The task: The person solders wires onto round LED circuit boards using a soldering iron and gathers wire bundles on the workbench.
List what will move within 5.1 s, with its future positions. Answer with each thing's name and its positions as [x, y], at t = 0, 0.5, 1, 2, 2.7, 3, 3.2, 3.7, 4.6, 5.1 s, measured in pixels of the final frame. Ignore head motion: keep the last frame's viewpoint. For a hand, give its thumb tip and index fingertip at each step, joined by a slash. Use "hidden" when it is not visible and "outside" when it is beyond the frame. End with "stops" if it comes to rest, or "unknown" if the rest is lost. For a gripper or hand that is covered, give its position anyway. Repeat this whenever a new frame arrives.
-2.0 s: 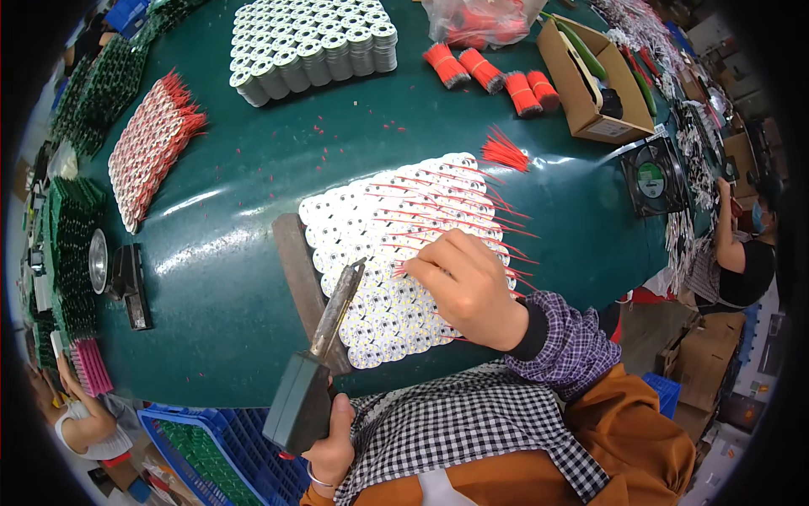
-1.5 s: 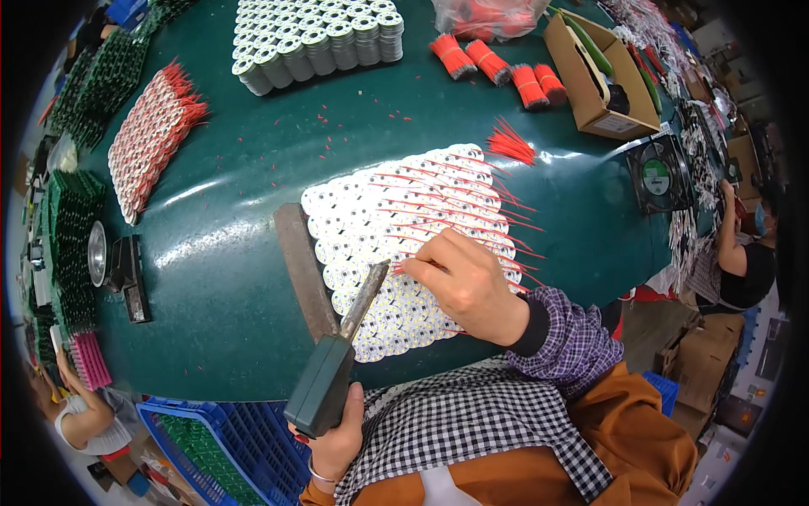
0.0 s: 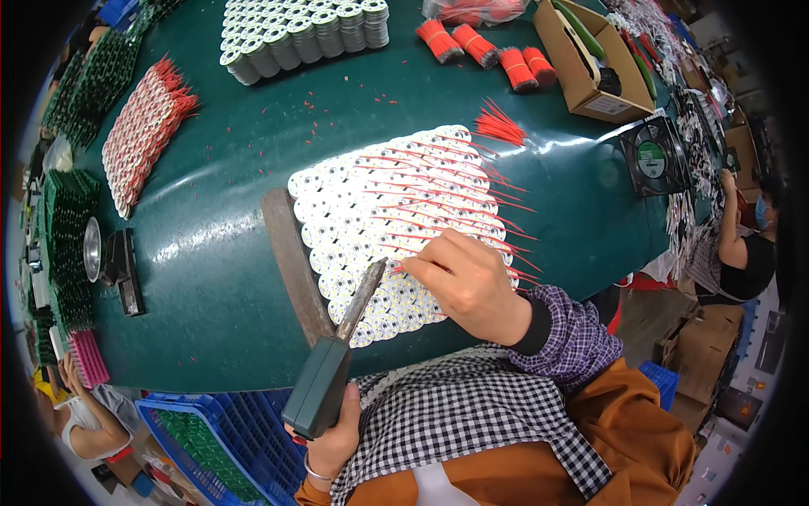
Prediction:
dark green soldering gun: [325, 367] [328, 360] [312, 376] [327, 373] [313, 382] [323, 376] [323, 375] [326, 384] [332, 381] [326, 375]
few short red wires: [398, 268] [398, 264] [399, 265] [395, 273] [395, 273] [394, 274] [394, 277] [407, 289] stops
left hand: [349, 391]/[332, 370] [351, 386]/[340, 376] [337, 396]/[317, 377] [347, 395]/[335, 379] [342, 402]/[324, 385] [347, 397]/[326, 376] [347, 398]/[326, 376] [351, 405]/[331, 385] [356, 405]/[342, 394] [350, 396]/[336, 384]
right hand: [425, 275]/[412, 264] [426, 276]/[414, 265] [423, 275]/[418, 268] [418, 284]/[414, 277] [418, 284]/[413, 277] [419, 283]/[413, 278] [421, 285]/[416, 280] [434, 296]/[423, 289] stops

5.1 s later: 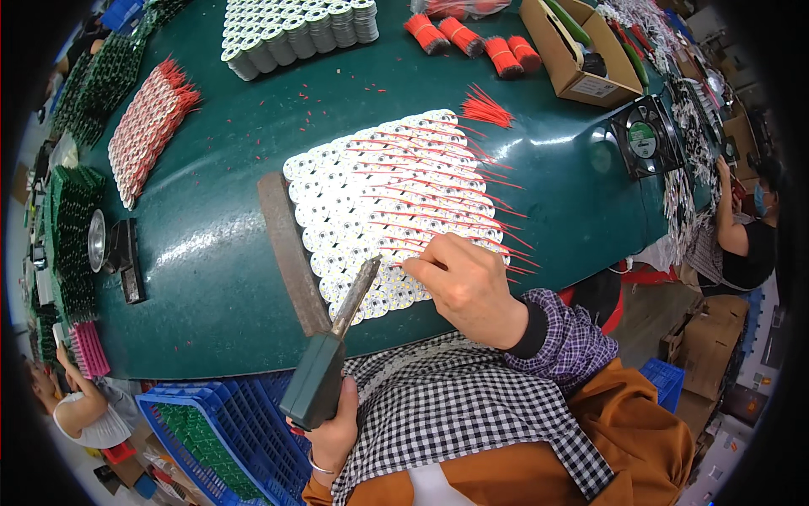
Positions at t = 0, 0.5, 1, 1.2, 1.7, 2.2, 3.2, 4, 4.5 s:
dark green soldering gun: [320, 359] [316, 371] [327, 375] [325, 372] [307, 391] [318, 378] [321, 384] [302, 364] [289, 353]
left hand: [343, 381]/[329, 368] [342, 390]/[324, 374] [347, 395]/[335, 380] [349, 393]/[337, 382] [337, 401]/[319, 385] [343, 395]/[325, 375] [346, 397]/[335, 385] [325, 372]/[306, 353] [332, 362]/[330, 362]
right hand: [425, 273]/[411, 266] [422, 277]/[413, 268] [420, 284]/[413, 278] [420, 284]/[415, 278] [420, 284]/[412, 275] [416, 283]/[421, 279] [411, 277]/[419, 276] [435, 299]/[429, 240] [490, 109]/[496, 99]

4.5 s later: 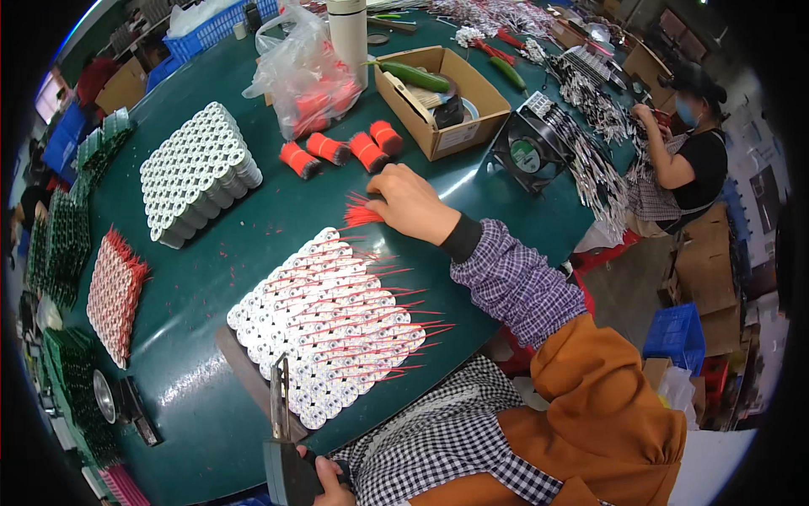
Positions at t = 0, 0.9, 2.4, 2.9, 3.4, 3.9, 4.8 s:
dark green soldering gun: [286, 458] [277, 449] [287, 479] [294, 484] [341, 474] stops
left hand: [321, 456]/[322, 457] [317, 453]/[308, 442] [317, 479]/[287, 468] [330, 492]/[297, 478] [371, 485]/[345, 472] [371, 478]/[348, 468] [371, 477]/[354, 470]
right hand: [373, 204]/[375, 192] [367, 210]/[368, 207] [436, 215]/[435, 212] [359, 367]/[343, 365] [374, 384]/[356, 383] stops

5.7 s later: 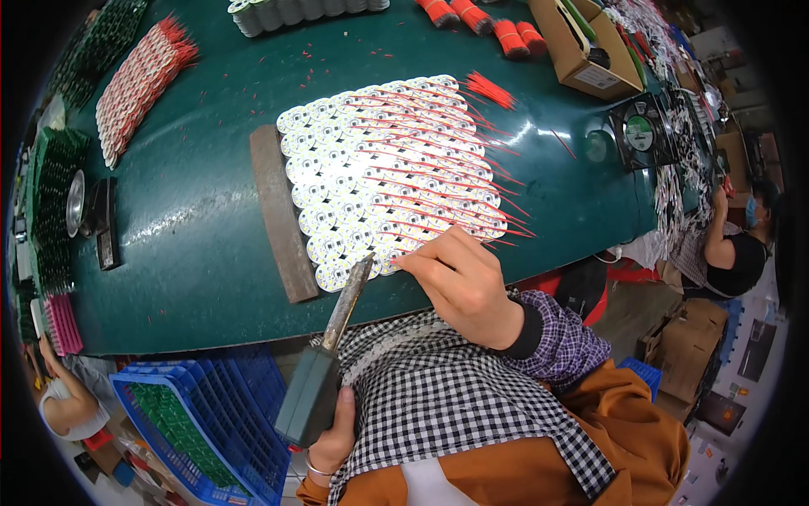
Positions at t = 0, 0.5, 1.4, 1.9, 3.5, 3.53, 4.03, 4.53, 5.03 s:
dark green soldering gun: [315, 373] [327, 371] [306, 382] [320, 371] [318, 380] [319, 380] [295, 389] [261, 346] [255, 326]
left hand: [346, 394]/[321, 371] [350, 391]/[334, 371] [337, 396]/[308, 375] [343, 389]/[328, 371] [341, 397]/[328, 389] [340, 398]/[327, 390] [328, 397]/[300, 378] [293, 353]/[258, 330] [295, 341]/[283, 322]
right hand: [419, 273]/[409, 260] [418, 273]/[407, 263] [397, 270]/[386, 263] [399, 267]/[386, 260] [393, 277]/[382, 269] [393, 277]/[383, 269] [396, 277]/[388, 269] [519, 116]/[521, 112] [559, 151]/[567, 149]

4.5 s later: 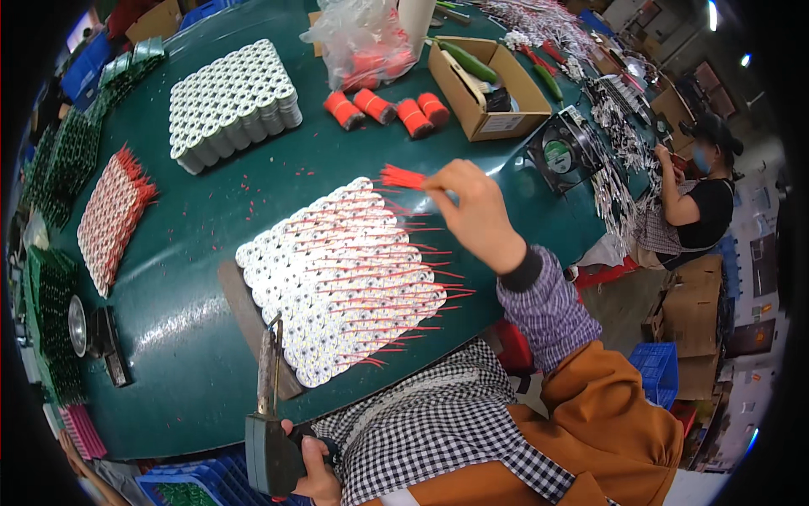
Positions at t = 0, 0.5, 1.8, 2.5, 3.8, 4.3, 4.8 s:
dark green soldering gun: [268, 436] [259, 422] [260, 422] [247, 423] [224, 328] [231, 321] [210, 329]
left hand: [295, 438]/[262, 424] [294, 428]/[282, 415] [289, 424]/[280, 415] [297, 440]/[283, 423] [248, 349]/[229, 335] [256, 340]/[244, 333] [240, 343]/[223, 336]
right hand: [430, 196]/[431, 192] [484, 206]/[492, 201] [408, 174]/[411, 172] [439, 167]/[435, 165] [299, 245]/[291, 240] stops

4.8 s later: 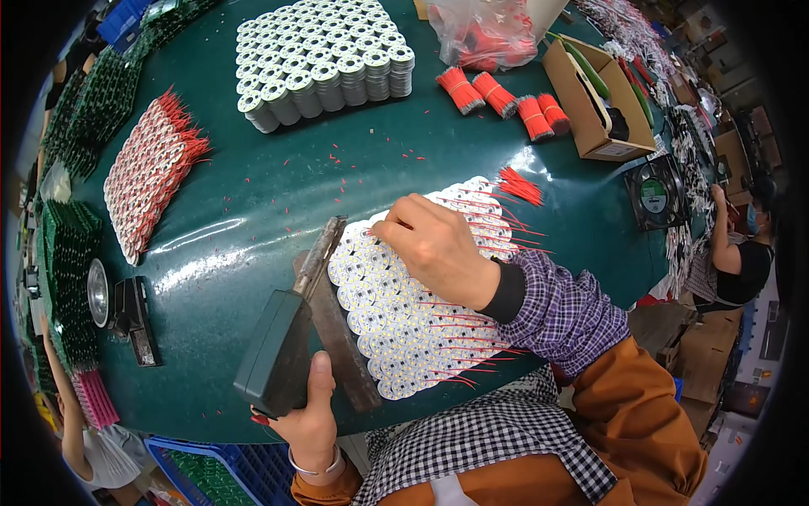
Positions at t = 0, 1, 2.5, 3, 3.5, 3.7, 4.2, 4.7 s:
dark green soldering gun: [281, 333] [303, 320] [300, 334] [279, 368] [308, 353] [312, 350] [312, 351] [303, 365]
left hand: [319, 352]/[295, 341] [335, 343]/[315, 336] [335, 361]/[314, 348] [315, 385]/[279, 362] [336, 378]/[313, 361] [341, 374]/[320, 360] [342, 374]/[321, 361] [335, 385]/[310, 368]
right hand: [393, 240]/[390, 235] [393, 241]/[390, 234] [391, 248]/[390, 245] [393, 246]/[388, 243] [406, 263]/[404, 259] [406, 260]/[400, 256] [404, 263]/[402, 259] [401, 269]/[401, 265]

